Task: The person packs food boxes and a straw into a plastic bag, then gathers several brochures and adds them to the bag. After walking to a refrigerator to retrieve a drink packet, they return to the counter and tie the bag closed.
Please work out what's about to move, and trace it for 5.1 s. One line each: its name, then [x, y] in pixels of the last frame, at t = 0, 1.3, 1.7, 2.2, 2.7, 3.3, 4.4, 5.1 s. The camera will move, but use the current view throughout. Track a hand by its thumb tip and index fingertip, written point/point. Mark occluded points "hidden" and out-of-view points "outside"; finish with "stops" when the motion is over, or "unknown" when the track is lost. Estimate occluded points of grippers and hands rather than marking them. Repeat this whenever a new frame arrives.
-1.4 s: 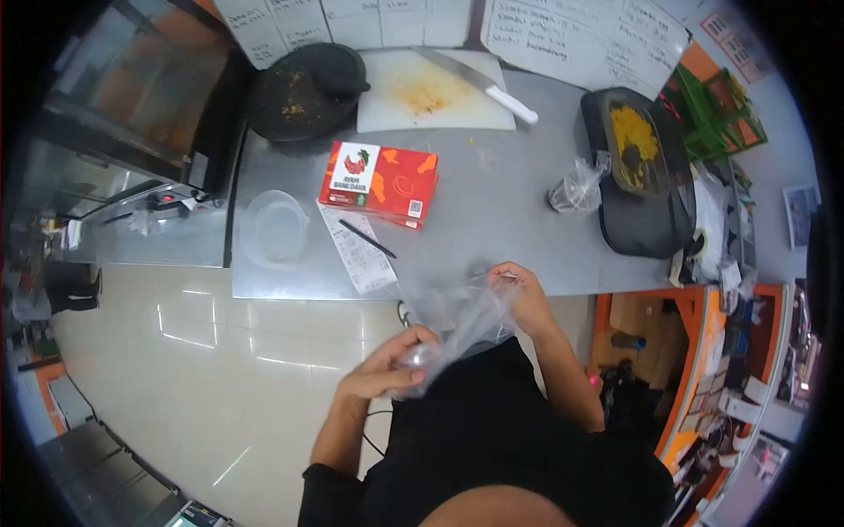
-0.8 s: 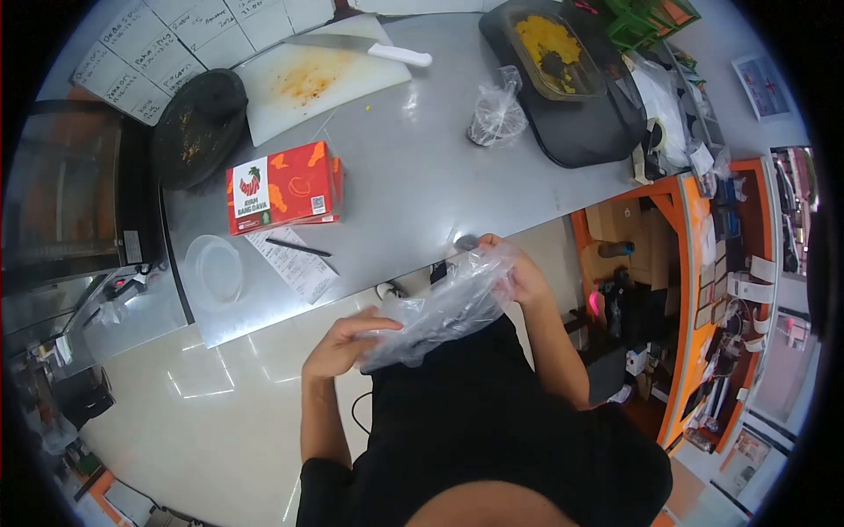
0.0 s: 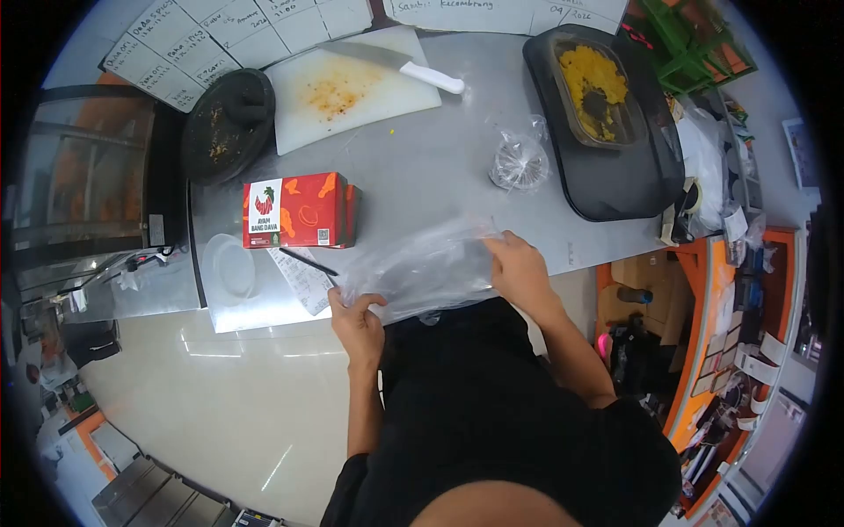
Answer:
clear plastic carrier bag: [422, 273] [460, 233] [447, 270] [440, 260] [442, 286] [451, 268] [453, 286] [441, 263]
red food box: [293, 211] [328, 250] [440, 274] [423, 265] [429, 270] hidden hidden hidden
red food box: hidden [293, 214] [293, 214] [293, 214] [290, 203] [431, 278] [463, 262] [463, 262]
plastic-wrapped drink cup: [518, 163] [518, 163] [518, 163] [518, 163] [518, 163] [518, 163] [512, 163] [341, 284]
left hand: [362, 308]/[379, 287] [374, 308]/[375, 274] [381, 297]/[367, 254] [379, 305]/[369, 257] [382, 305]/[371, 253] [375, 298]/[364, 227] [340, 310]/[337, 259] [321, 317]/[321, 255]
right hand: [496, 256]/[485, 239] [350, 289]/[305, 208] [444, 310]/[405, 251] [417, 270]/[407, 201] [299, 244]/[255, 174] [442, 322]/[397, 259] [516, 182]/[504, 126] [361, 289]/[350, 271]

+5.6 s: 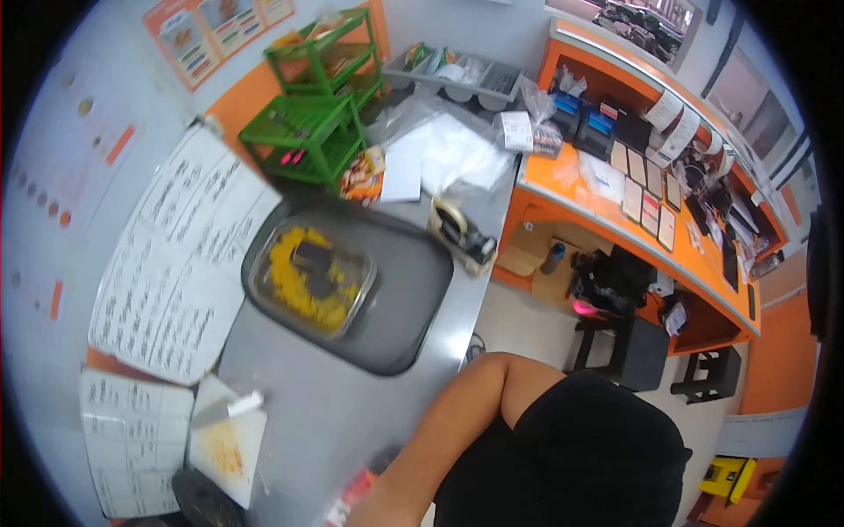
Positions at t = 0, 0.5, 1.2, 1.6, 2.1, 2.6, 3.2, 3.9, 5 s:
black straw: hidden hidden hidden [497, 101] [497, 85] [502, 64] [455, 82] [443, 92] [437, 109]
small crumpled clear plastic: hidden [472, 74] [472, 74] [472, 74] [472, 74] [472, 74] [475, 57] [468, 84] [445, 88]

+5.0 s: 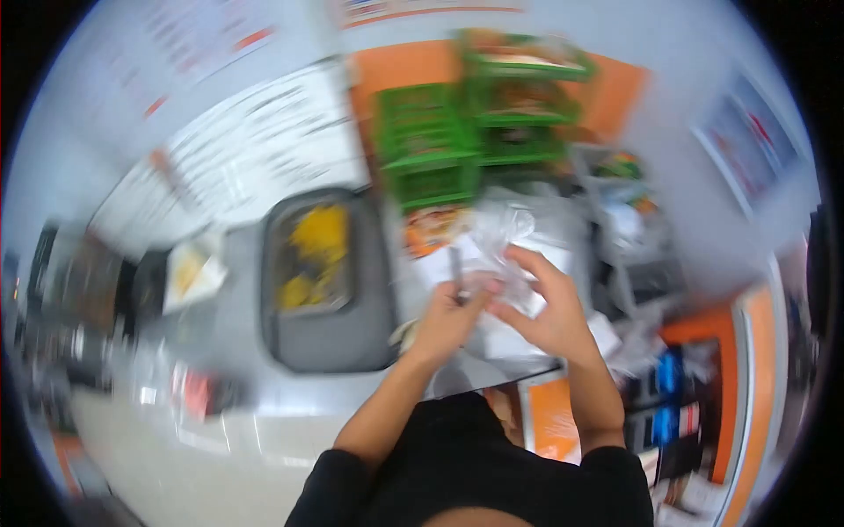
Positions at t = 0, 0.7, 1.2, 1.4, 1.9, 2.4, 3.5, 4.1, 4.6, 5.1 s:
red food box: [200, 393] [200, 393] [200, 393] [200, 393] [200, 393] [200, 393] [200, 393] [200, 393] [175, 390] [178, 382]
plastic-wrapped drink cup: hidden [171, 386] [171, 386] [171, 386] [171, 386] [171, 386] [171, 386] [171, 386] [148, 385] hidden
black straw: [458, 277] [191, 378] [134, 397] [127, 389] [117, 383] [110, 385] hidden [192, 360] hidden hidden
small crumpled clear plastic: [498, 263] [173, 438] [141, 376] [150, 370] [174, 368] hidden hidden hidden hidden hidden
left hand: [493, 284]/[496, 288] [182, 440]/[177, 438] [136, 392]/[130, 383] [130, 380]/[129, 379] [121, 374]/[123, 376] [120, 376]/[121, 378] [137, 376]/[126, 359] [126, 365]/[128, 364] [118, 376]/[123, 384] [151, 402]/[146, 387]
right hand: [505, 297]/[512, 256] [180, 438]/[170, 420] [158, 367]/[156, 363] [177, 369]/[182, 368] [176, 369]/[181, 369] [165, 375]/[170, 371] [141, 369]/[137, 363] [192, 368]/[199, 366] [159, 405]/[163, 396] [135, 404]/[131, 397]

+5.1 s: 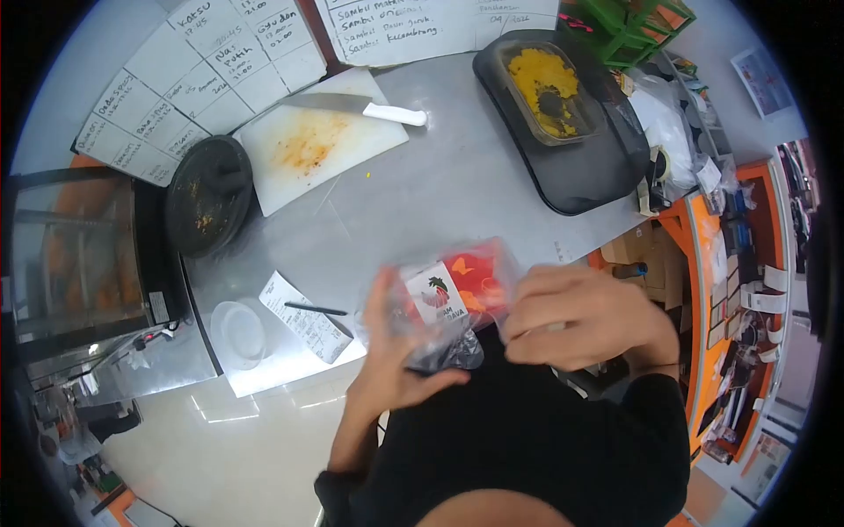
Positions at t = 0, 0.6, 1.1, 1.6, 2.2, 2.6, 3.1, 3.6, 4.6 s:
tan takeaway brochure: hidden hidden hidden [627, 79] [634, 78] [665, 124] [640, 138] stops
left hand: [452, 354]/[435, 328] [453, 336]/[450, 325] [338, 316]/[310, 298] [685, 126]/[674, 116] [667, 117]/[669, 112] [673, 130]/[649, 112] [644, 131]/[637, 129] stops
right hand: [534, 352]/[524, 343] [450, 319]/[446, 279] [652, 119]/[651, 113] [640, 91]/[636, 87] [643, 91]/[641, 88] [676, 104]/[670, 100] [618, 94]/[619, 83] [636, 93]/[632, 88] [658, 98]/[653, 89]

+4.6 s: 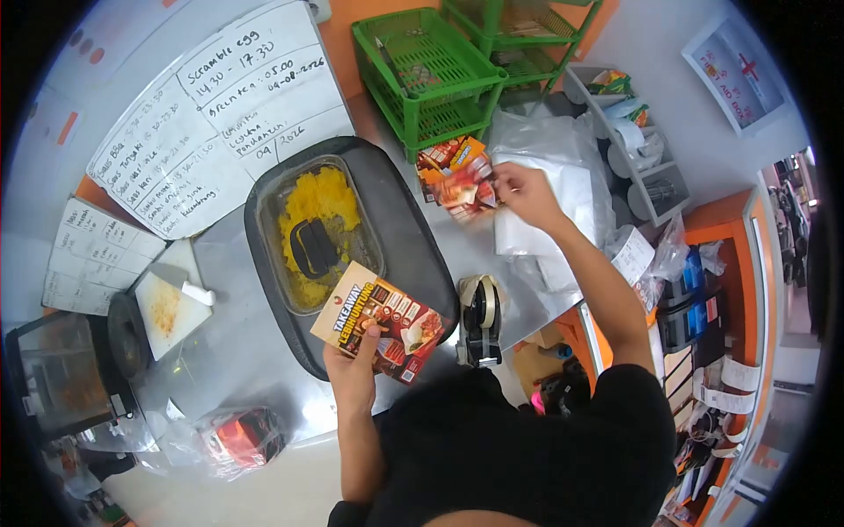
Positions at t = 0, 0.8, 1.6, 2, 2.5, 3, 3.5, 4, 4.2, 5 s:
tan takeaway brochure: [378, 321] [381, 324] [360, 336] [377, 350] [359, 329] [334, 332] hidden hidden hidden [353, 351]
tan takeaway brochure: [470, 192] [481, 208] [523, 174] stops
orange takeaway brochure: hidden [447, 161] [449, 158] [454, 213] [382, 353] [369, 355] [375, 354] [341, 342] [342, 355] [381, 347]
tan takeaway brochure: hidden hidden hidden hidden hidden [439, 185] [480, 196] [398, 347] [413, 347] [437, 334]
left hand: [372, 318]/[364, 308] [376, 323]/[357, 310] [352, 333]/[337, 322] [366, 345]/[344, 321] [363, 346]/[346, 332] [356, 351]/[331, 338] [357, 344]/[329, 323] [369, 355]/[359, 339] [363, 363]/[340, 336] [354, 358]/[316, 340]
right hand: [497, 183]/[489, 170] [497, 172]/[493, 167] [458, 184]/[455, 162] [504, 199]/[498, 182] [435, 280]/[433, 274] [438, 198]/[439, 194] [489, 193]/[485, 188] [419, 347]/[420, 310] [418, 343]/[411, 311] [437, 316]/[431, 301]

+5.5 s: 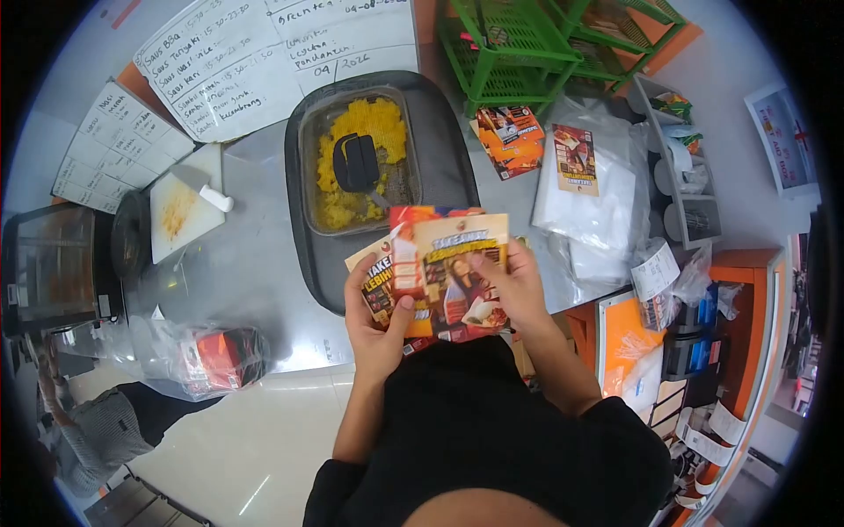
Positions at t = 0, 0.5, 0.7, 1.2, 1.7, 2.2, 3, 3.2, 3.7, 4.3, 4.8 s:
tan takeaway brochure: [378, 283] [384, 321] [386, 335] [379, 361] [371, 334] [372, 358] [377, 312] [367, 341] [423, 336] [406, 347] [385, 329]
orange takeaway brochure: [414, 263] [402, 246] [392, 268] [426, 325] [409, 325] [421, 338] [431, 267] [429, 237] [408, 279] [431, 319] [433, 305]
tan takeaway brochure: [462, 277] [435, 308] [509, 244] [574, 156] stops
black and orange brochure: [509, 134] [509, 134] [509, 134] [509, 134] [508, 129] [550, 281] [471, 286] [469, 283] hidden hidden hidden
left hand: [408, 291]/[376, 253] [382, 281]/[373, 266] [356, 287]/[346, 276] [386, 326]/[384, 325] [371, 312]/[369, 305] [388, 314]/[377, 296] [360, 304]/[332, 268] [363, 322]/[309, 265] [408, 312]/[392, 282] [400, 337]/[389, 305] [372, 328]/[358, 303]
right hand: [475, 252]/[471, 228] [454, 298]/[445, 276] [527, 230]/[527, 206] [530, 139]/[543, 117] [520, 151]/[517, 137] [580, 259]/[555, 241] [487, 267]/[487, 228] [488, 254]/[484, 227] [432, 324]/[425, 274] [496, 163]/[507, 154] [501, 160]/[502, 155]

